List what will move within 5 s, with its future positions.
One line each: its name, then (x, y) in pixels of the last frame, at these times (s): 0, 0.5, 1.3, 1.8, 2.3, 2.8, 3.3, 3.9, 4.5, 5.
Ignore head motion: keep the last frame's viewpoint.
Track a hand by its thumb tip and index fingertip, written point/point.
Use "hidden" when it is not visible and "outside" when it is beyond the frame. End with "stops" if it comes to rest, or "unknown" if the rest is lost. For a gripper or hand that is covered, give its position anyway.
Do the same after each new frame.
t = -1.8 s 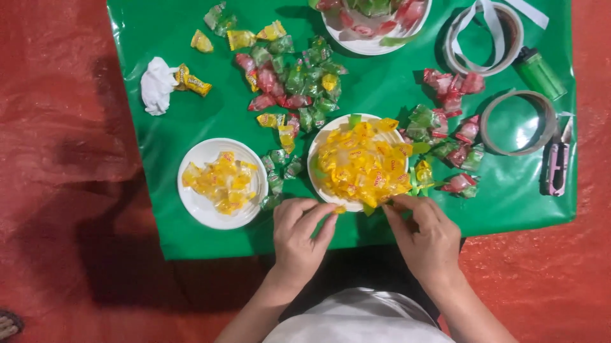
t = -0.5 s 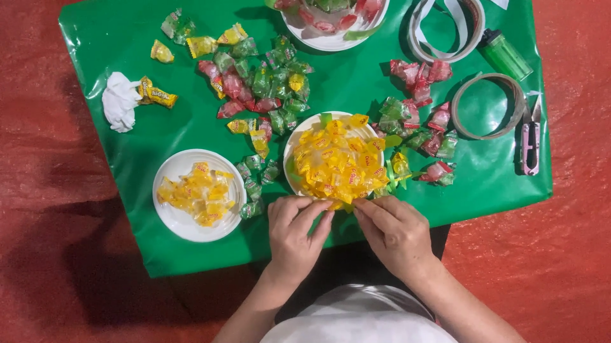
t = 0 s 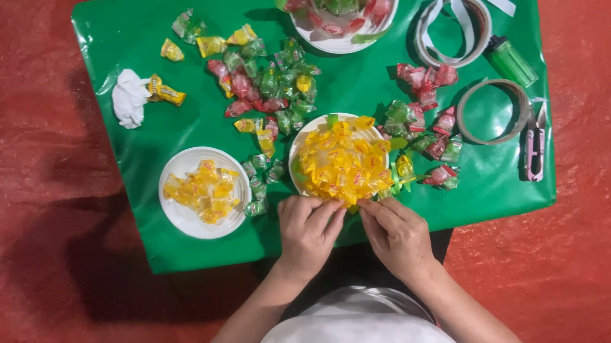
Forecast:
left hand: (345, 209)/(340, 204) (340, 211)/(334, 208) (316, 160)/(310, 143) (331, 169)/(324, 143) (325, 171)/(328, 149) (328, 162)/(330, 139) (322, 152)/(329, 129) (339, 125)/(361, 105) (362, 129)/(391, 107) (277, 169)/(289, 140)
right hand: (361, 208)/(360, 210) (356, 213)/(359, 204) (358, 215)/(359, 204) (362, 216)/(363, 205) (371, 219)/(376, 211) (399, 128)/(396, 116) (366, 130)/(367, 124) (383, 122)/(356, 92) (427, 129)/(418, 101) (403, 176)/(402, 168)

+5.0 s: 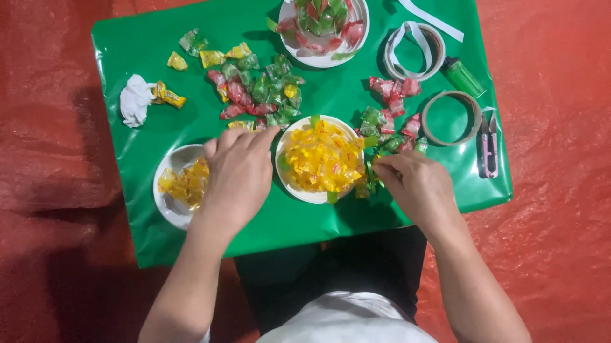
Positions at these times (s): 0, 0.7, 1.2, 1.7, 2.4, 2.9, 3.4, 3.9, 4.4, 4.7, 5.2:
left hand: (265, 153)/(277, 129) (269, 185)/(273, 157) (276, 201)/(276, 183) (281, 201)/(269, 180) (278, 188)/(273, 172) (281, 191)/(273, 170) (283, 189)/(272, 165) (285, 190)/(273, 166) (280, 198)/(269, 170) (300, 161)/(304, 133) (338, 121)/(344, 130)
right hand: (377, 166)/(376, 160) (370, 158)/(368, 161) (364, 149)/(356, 150) (358, 140)/(347, 138) (369, 140)/(355, 133) (352, 130)/(344, 120) (348, 131)/(338, 131) (350, 135)/(333, 132) (370, 130)/(357, 121) (376, 161)/(373, 150) (366, 170)/(367, 161)

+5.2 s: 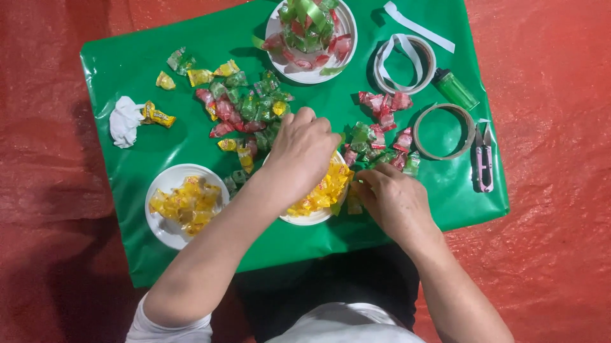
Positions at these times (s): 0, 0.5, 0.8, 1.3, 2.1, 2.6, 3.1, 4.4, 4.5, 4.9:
left hand: (325, 140)/(333, 148) (317, 153)/(328, 154) (322, 158)/(326, 157) (343, 184)/(342, 166) (336, 192)/(342, 171) (332, 195)/(337, 172) (326, 197)/(334, 173) (307, 189)/(309, 157) (310, 187)/(305, 156) (313, 187)/(294, 160)
right hand: (357, 186)/(358, 177) (348, 177)/(345, 171) (351, 179)/(347, 173) (348, 176)/(346, 173) (355, 176)/(353, 172) (346, 181)/(344, 174) (344, 184)/(345, 170) (336, 173)/(330, 158) (326, 169)/(333, 169) (313, 161)/(292, 152)

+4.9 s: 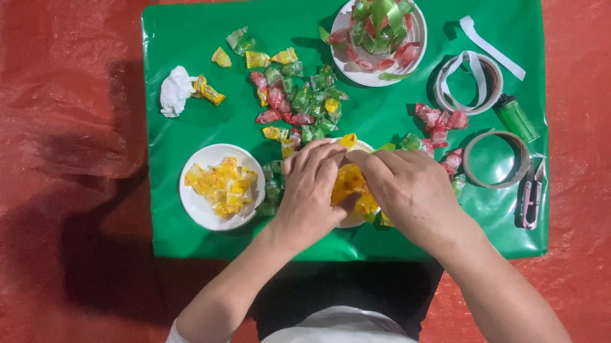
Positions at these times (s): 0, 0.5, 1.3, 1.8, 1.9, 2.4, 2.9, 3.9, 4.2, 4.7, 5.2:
left hand: (361, 194)/(348, 163) (360, 198)/(342, 160) (352, 199)/(341, 158) (350, 195)/(327, 158) (351, 195)/(323, 156) (353, 197)/(324, 154) (357, 197)/(341, 128) (360, 196)/(356, 128) (361, 196)/(361, 133) (361, 196)/(362, 138) (363, 197)/(370, 147)
right hand: (371, 168)/(353, 156) (364, 168)/(342, 149) (371, 173)/(354, 142) (354, 143)/(345, 119) (345, 142)/(341, 123) (344, 151)/(341, 152) (354, 136)/(343, 111) (394, 198)/(387, 177) (396, 192)/(389, 173) (399, 188)/(397, 181) (390, 185)/(394, 179)

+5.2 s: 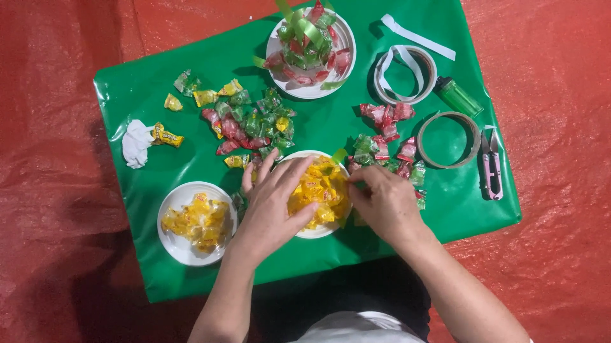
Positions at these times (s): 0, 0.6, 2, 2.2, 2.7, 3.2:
left hand: (318, 206)/(313, 157) (315, 205)/(320, 170) (313, 210)/(317, 174) (313, 210)/(317, 174) (313, 211)/(317, 174) (326, 223)/(319, 162)
right hand: (349, 186)/(350, 180) (348, 183)/(347, 181) (332, 157)/(327, 151) (328, 163)/(327, 161) (333, 169)/(330, 165) (340, 159)/(332, 157)

